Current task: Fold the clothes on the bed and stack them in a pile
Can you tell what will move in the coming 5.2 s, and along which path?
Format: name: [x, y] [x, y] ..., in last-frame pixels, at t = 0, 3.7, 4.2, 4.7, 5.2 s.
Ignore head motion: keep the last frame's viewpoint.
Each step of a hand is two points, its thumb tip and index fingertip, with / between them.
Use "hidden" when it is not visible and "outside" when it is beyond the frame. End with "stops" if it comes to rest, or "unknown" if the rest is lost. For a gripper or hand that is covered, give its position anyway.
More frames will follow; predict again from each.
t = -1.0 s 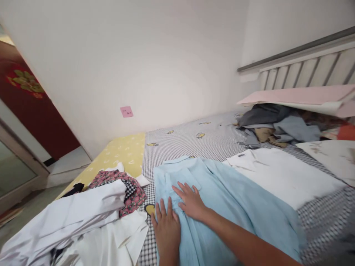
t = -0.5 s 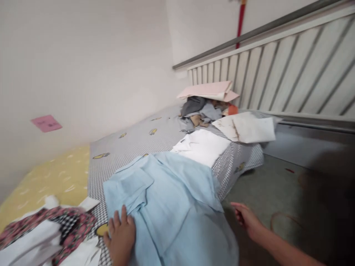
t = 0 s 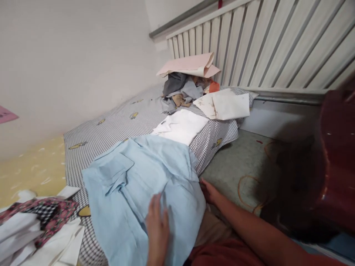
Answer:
light blue shirt: [147, 196] [135, 199] [136, 210] [139, 206] [140, 210]
right hand: [199, 177]/[193, 181] [175, 247]/[165, 245] [183, 185]/[183, 184] [197, 210]/[190, 200] [195, 204]/[200, 211]

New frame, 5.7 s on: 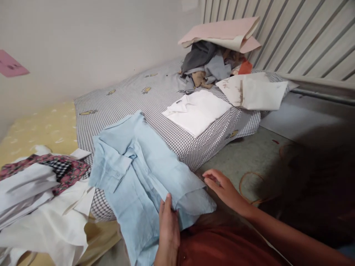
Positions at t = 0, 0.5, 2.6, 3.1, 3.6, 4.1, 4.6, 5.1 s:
light blue shirt: [145, 177] [147, 175] [113, 171] [113, 171] [113, 171] [113, 171] [117, 169] [125, 167]
left hand: [169, 194]/[170, 191] [174, 189]/[172, 186] unknown
right hand: [206, 180]/[204, 181] [205, 185]/[201, 179] [138, 146]/[137, 138] [145, 146]/[146, 138] stops

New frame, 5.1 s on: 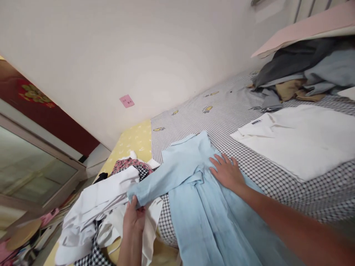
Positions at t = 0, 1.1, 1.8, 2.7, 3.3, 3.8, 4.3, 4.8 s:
light blue shirt: [202, 196] [210, 184] [205, 184] [225, 226] [225, 226] [225, 226] [225, 226] [209, 192]
left hand: [138, 197]/[134, 195] [178, 163]/[175, 157] [178, 164]/[177, 155] [194, 208]/[188, 191] outside outside outside [187, 223]/[187, 218]
right hand: [212, 167]/[211, 159] [213, 166]/[209, 157] [223, 162]/[215, 155] [222, 163]/[217, 152] outside outside outside [244, 188]/[244, 190]

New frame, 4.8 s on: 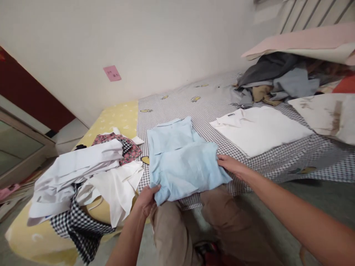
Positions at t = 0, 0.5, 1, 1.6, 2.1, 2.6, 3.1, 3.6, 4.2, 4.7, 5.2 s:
left hand: [162, 185]/[162, 182] [161, 173]/[158, 171] [156, 159]/[152, 160] [142, 153]/[143, 152] [163, 170]/[164, 160] [162, 167]/[160, 158] stops
right hand: [210, 159]/[209, 162] [211, 156]/[211, 146] [190, 163]/[186, 155] [191, 163]/[186, 154] [191, 162]/[186, 154] [202, 143]/[196, 144] [202, 152]/[197, 145] [190, 158]/[187, 151] [186, 168]/[179, 165] [212, 137]/[209, 136] [203, 155]/[199, 153]

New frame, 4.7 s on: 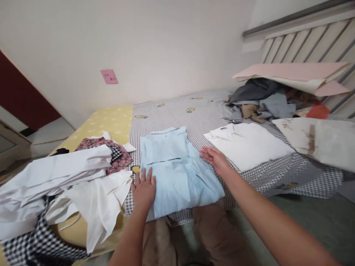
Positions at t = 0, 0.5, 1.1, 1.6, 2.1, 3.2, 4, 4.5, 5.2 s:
light blue shirt: [174, 172] [174, 172] [174, 172] [174, 172] [174, 172] [170, 163] [176, 201] [168, 166] [167, 165]
left hand: [153, 178]/[150, 169] [153, 177]/[149, 169] [152, 177]/[149, 169] [136, 182]/[136, 168] [131, 206]/[146, 192] [137, 203]/[146, 184] [133, 218]/[138, 209] [133, 156]/[142, 159] [127, 157]/[127, 152]
right hand: [206, 150]/[204, 148] [197, 168]/[193, 165] [228, 159]/[223, 151] [221, 177]/[205, 178] [213, 182]/[201, 177] [196, 164]/[201, 166] [229, 194]/[216, 181] [189, 135]/[187, 142] [195, 137]/[196, 130]

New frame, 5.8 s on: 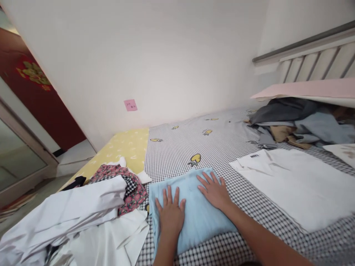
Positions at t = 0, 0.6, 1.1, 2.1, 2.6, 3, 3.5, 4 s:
right hand: [199, 186]/[197, 177] [199, 198]/[196, 185] [202, 204]/[197, 193] unknown

